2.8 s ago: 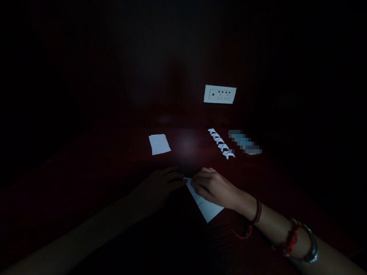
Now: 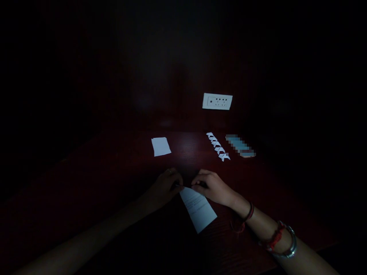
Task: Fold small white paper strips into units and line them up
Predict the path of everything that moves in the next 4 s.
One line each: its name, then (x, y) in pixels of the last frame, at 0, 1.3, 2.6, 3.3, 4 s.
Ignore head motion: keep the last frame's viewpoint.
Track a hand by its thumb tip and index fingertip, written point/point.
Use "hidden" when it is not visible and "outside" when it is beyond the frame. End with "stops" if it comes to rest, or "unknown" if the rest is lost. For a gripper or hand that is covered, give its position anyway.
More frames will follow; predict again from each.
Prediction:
folded white paper strip: (198, 209) (199, 202) (198, 191) (195, 177) (198, 178)
left hand: (183, 185)/(183, 186) (184, 181)/(187, 183) (190, 194)/(198, 184) (184, 186)/(193, 181) (186, 188)/(195, 183)
right hand: (194, 187)/(191, 187) (196, 183)/(194, 186) (205, 179)/(202, 171) (207, 169)/(206, 162) (209, 166)/(208, 158)

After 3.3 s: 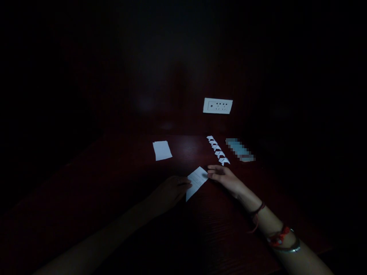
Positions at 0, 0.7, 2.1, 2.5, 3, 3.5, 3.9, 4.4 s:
folded white paper strip: (196, 182) (199, 183) (197, 187) stops
right hand: (208, 175)/(207, 167) (211, 171)/(209, 163) (211, 188)/(200, 187) (210, 193)/(199, 191) (211, 192)/(200, 192) (212, 191)/(201, 193) stops

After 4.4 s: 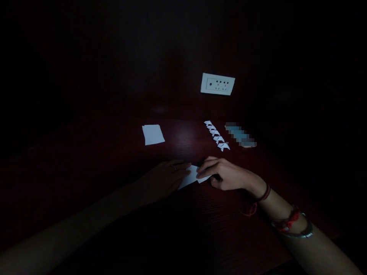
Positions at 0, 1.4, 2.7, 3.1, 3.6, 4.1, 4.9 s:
folded white paper strip: (192, 176) (196, 175) (185, 189) (184, 186) (181, 177) (200, 191) (189, 187)
left hand: (181, 181)/(191, 174) (181, 180)/(192, 173) (181, 175)/(181, 176) (180, 168)/(183, 171) (168, 164)/(171, 167) (186, 201)/(195, 195) (188, 185)/(189, 172)
right hand: (213, 179)/(197, 182) (224, 172)/(216, 176) (192, 177)/(189, 177) (191, 173)/(187, 173) (208, 168)/(207, 169) (203, 174)/(196, 166) (198, 182)/(194, 172)

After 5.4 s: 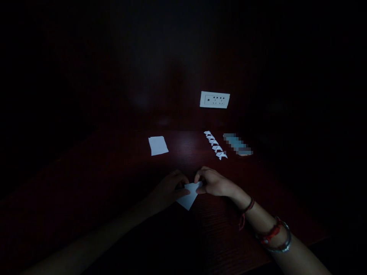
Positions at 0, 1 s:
left hand: (189, 190)/(189, 186) (185, 184)/(188, 187)

